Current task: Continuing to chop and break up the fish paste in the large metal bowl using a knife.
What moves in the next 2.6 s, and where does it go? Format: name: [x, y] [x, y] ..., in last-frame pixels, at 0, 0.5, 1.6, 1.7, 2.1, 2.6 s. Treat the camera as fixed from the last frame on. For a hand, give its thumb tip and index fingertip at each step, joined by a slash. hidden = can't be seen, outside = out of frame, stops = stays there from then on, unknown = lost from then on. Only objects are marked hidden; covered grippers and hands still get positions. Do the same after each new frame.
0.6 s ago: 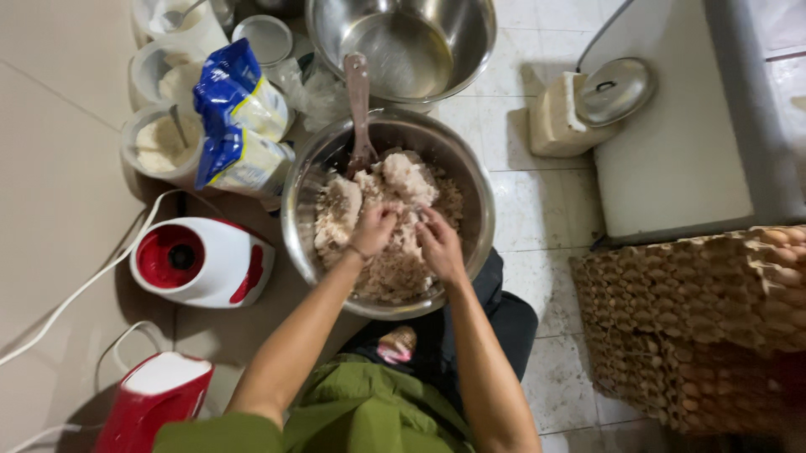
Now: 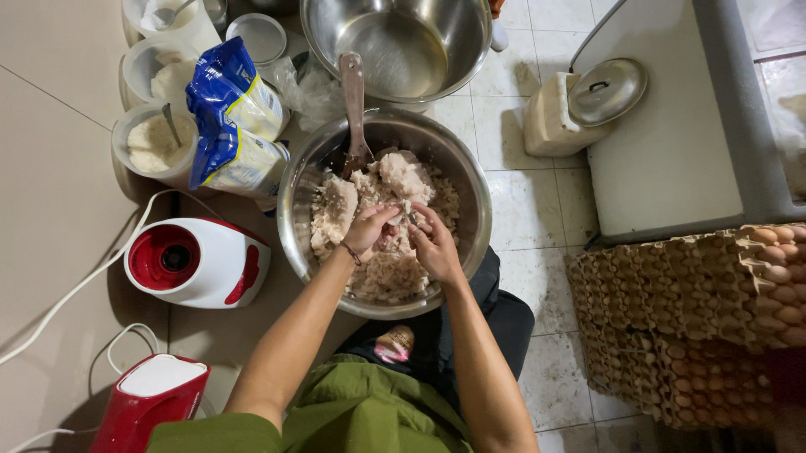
left hand: [399, 208]/[402, 210] [396, 208]/[396, 196] [397, 204]/[400, 199] [402, 213]/[399, 200] [398, 214]/[402, 232] [400, 215]/[397, 231]
right hand: [412, 227]/[411, 204] [417, 223]/[420, 213] [419, 220]/[432, 193] [418, 221]/[431, 192] [408, 230]/[414, 198] [405, 231]/[404, 208]

